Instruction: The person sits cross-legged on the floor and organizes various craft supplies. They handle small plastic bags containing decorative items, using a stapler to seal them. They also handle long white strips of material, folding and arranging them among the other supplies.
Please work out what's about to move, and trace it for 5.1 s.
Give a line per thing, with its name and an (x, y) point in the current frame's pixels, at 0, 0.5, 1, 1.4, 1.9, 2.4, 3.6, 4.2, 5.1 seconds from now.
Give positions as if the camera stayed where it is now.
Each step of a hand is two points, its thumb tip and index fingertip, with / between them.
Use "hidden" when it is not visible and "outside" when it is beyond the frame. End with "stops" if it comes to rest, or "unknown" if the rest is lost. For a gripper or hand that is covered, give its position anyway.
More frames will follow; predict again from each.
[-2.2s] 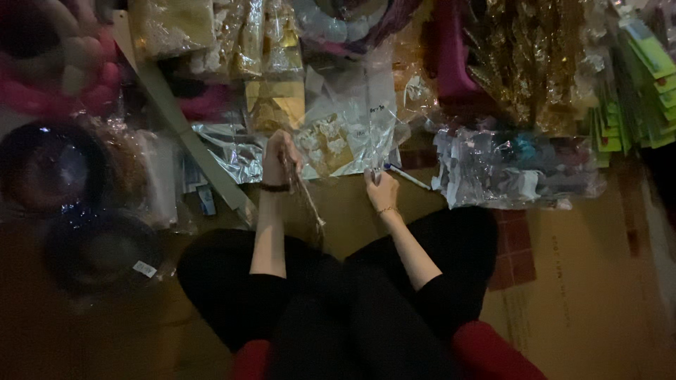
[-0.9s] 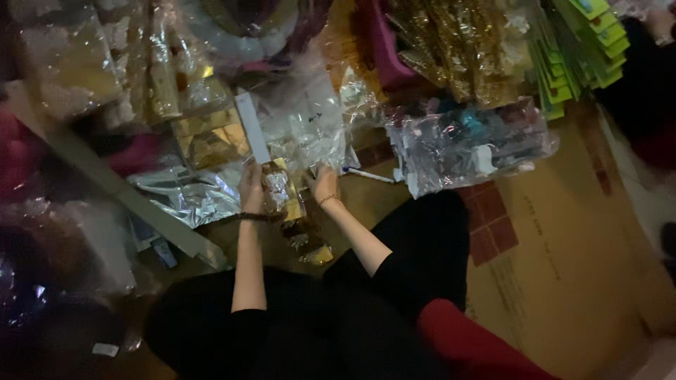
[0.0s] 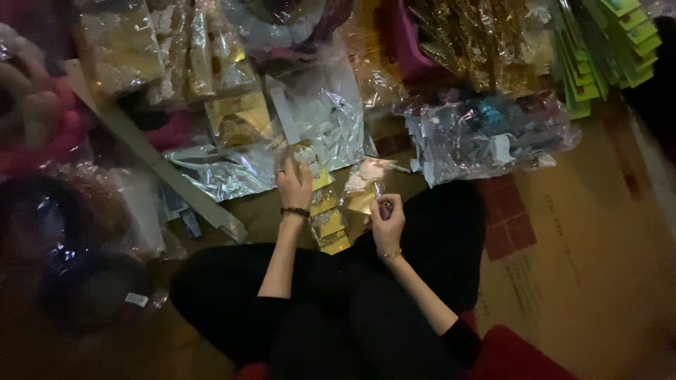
white display strip with gold packets: (315, 185) (304, 167) stops
small metal stapler: (386, 209) (351, 203) (337, 201) (339, 204) (359, 197) (357, 193) (361, 191) (354, 191) (356, 177)
gold packet with white ornaments: (364, 185) (314, 201) (314, 211) (318, 211) (325, 195) (330, 189) (330, 186) (324, 197) (328, 195)
left hand: (306, 162)/(291, 153) (297, 175)/(292, 171) (300, 172)/(300, 198) (300, 173)/(302, 188) (314, 174)/(309, 154) (323, 174)/(321, 166) (319, 176)/(315, 176) (320, 177)/(314, 174) (270, 153)/(272, 155)
right hand: (370, 207)/(376, 208) (329, 211)/(341, 211) (318, 209)/(314, 196) (322, 208)/(320, 189) (342, 179)/(341, 176) (343, 173)/(342, 171) (345, 170)/(349, 173) (328, 176)/(334, 177) (337, 176)/(343, 177)

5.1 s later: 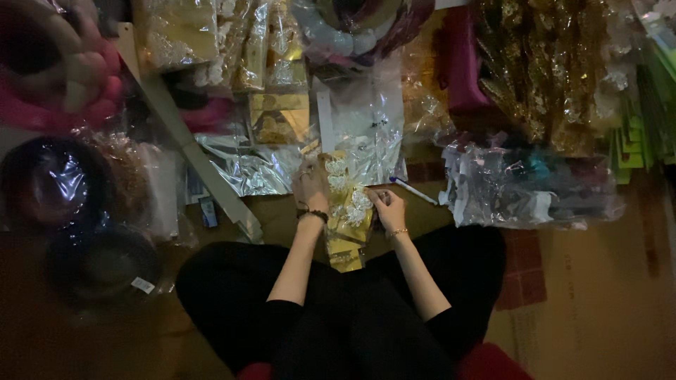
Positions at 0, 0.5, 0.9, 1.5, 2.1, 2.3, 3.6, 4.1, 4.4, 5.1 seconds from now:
white display strip with gold packets: (338, 177) (338, 177) (339, 187) (351, 195) (347, 208) (346, 208) (341, 216) (341, 218) (340, 218) (318, 194)
small metal stapler: (384, 197) (386, 205) (388, 223) (400, 186) (387, 169) (384, 171) (363, 138) (358, 145) (370, 140) (387, 187)
gold packet with white ornaments: (354, 211) (358, 217) (366, 223) (370, 201) (355, 187) (353, 188) (352, 194) (352, 199) (350, 198) hidden
left hand: (304, 154)/(303, 156) (324, 164)/(305, 158) (323, 151)/(319, 145) (344, 169)/(348, 157) (344, 166)/(348, 158) (343, 166)/(345, 168) (349, 168)/(340, 172) (351, 172)/(345, 177) (344, 168)/(341, 171) (295, 151)/(288, 158)
right hand: (366, 192)/(370, 194) (372, 197)/(373, 198) (380, 209)/(380, 205) (381, 186)/(384, 183) (365, 170)/(370, 169) (362, 171)/(366, 170) (377, 117)/(368, 127) (380, 118)/(367, 129) (400, 118)/(389, 112) (371, 184)/(378, 183)

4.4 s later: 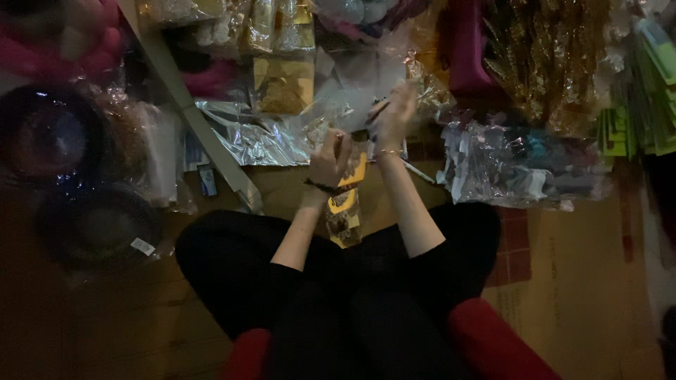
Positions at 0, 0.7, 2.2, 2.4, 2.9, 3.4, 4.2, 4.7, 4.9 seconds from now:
white display strip with gold packets: (344, 188) (321, 167) (322, 175) (323, 178) (317, 169) stops
small metal stapler: (377, 111) (388, 163) (361, 154) (362, 158) (436, 212) (397, 221) (404, 220) (402, 219) (396, 219)
gold packet with white ornaments: hidden hidden (337, 142) (337, 149) (415, 192) (362, 213) (370, 221) (372, 230) (368, 229)
left hand: (351, 137)/(347, 141) (300, 120)/(292, 128) (343, 161)/(303, 144) (348, 174)/(318, 140) (349, 179)/(343, 149) (378, 231)/(342, 195) (376, 230)/(348, 189) (368, 220)/(363, 203) (356, 215)/(356, 217)
right hand: (411, 88)/(397, 84) (373, 160)/(379, 160) (345, 161)/(357, 146) (347, 163)/(361, 157) (418, 213)/(426, 210) (375, 227)/(383, 211) (393, 216)/(389, 217) (387, 216)/(385, 223) (381, 214)/(380, 222)

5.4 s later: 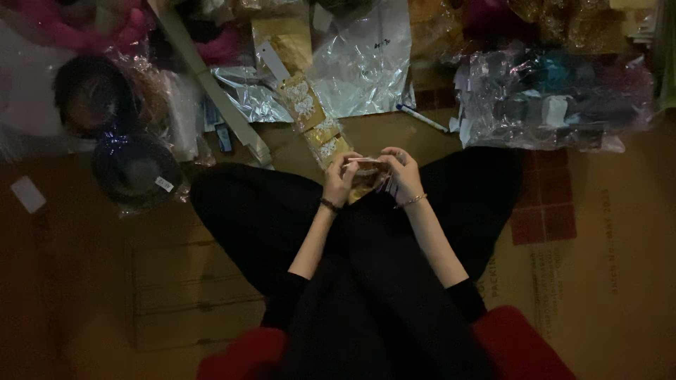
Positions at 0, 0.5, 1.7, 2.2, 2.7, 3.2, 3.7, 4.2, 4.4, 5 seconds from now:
white display strip with gold packets: (315, 122) (315, 122) (309, 114) (317, 117) (313, 113) (314, 111) (315, 109) (325, 107) stops
small metal stapler: (389, 182) (396, 161) (388, 128) (335, 64) (322, 47) outside outside (304, 21) (309, 25) (311, 28)
gold packet with white ornaments: (367, 174) (365, 183) (367, 154) (313, 99) (305, 83) (312, 82) (316, 88) (332, 93) stops
left hand: (359, 160)/(363, 158) (356, 153)/(354, 154) (264, 55)/(248, 35) (286, 58)/(283, 58) (292, 62)/(290, 62) (304, 66)/(299, 63) (310, 64)/(305, 63) (314, 71)/(310, 66) (319, 73)/(314, 67) (321, 73)/(316, 70)
right hand: (382, 160)/(385, 155) (375, 155)/(377, 158) (373, 136)/(374, 138) (321, 73)/(326, 77) (310, 56)/(316, 61) outside/(312, 20) outside/(309, 11) outside/(311, 24) outside/(314, 11) outside

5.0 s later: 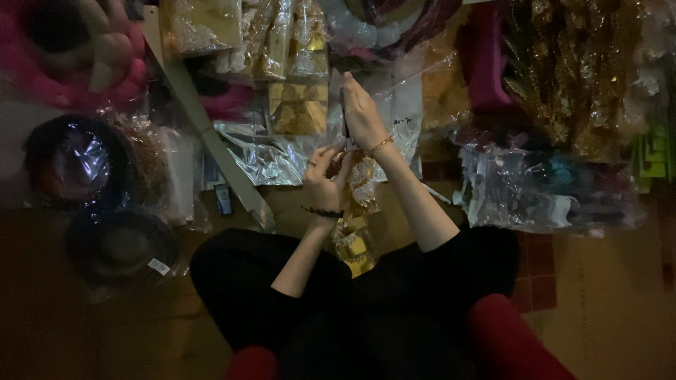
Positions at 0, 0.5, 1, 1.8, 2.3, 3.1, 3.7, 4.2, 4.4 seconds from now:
white display strip with gold packets: (354, 195) (352, 203) (341, 198) (317, 181) (335, 181) (445, 227) (464, 203) (512, 237) (656, 239)
small metal stapler: (344, 116) (347, 122) (396, 155) (398, 192) (403, 201) stops
left hand: (347, 155)/(341, 151) (350, 160)/(346, 156) (326, 153)/(316, 133) (329, 178)/(297, 172) (346, 183)/(330, 173) (450, 282)/(445, 257) (386, 261)/(381, 240) (385, 260)/(383, 238) (436, 296)/(423, 259)
right hand: (351, 80)/(343, 74) (352, 89)/(342, 85) (390, 163)/(395, 154) (398, 206)/(397, 188) (383, 223)/(399, 199) (384, 253)/(421, 209) (399, 242)/(411, 226) (447, 237)/(494, 224) (537, 224)/(593, 222)

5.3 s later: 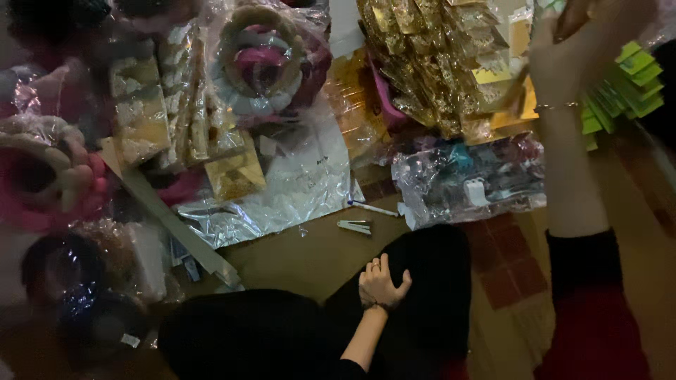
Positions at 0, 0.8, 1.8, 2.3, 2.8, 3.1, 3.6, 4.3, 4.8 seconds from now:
white display strip with gold packets: (549, 53) (458, 36) (448, 50) (428, 59) stops
left hand: (409, 272)/(387, 258) (406, 275)/(386, 259) (407, 280)/(385, 262) (406, 275)/(385, 259) (410, 274)/(385, 257) (381, 287)/(375, 271) (232, 255)/(183, 248) (213, 269)/(204, 262) (216, 269)/(208, 267)
right hand: (558, 16)/(570, 38) outside (386, 45)/outside (379, 50)/outside (337, 177)/(338, 161) (350, 240)/(350, 219) (351, 239)/(350, 221) stops

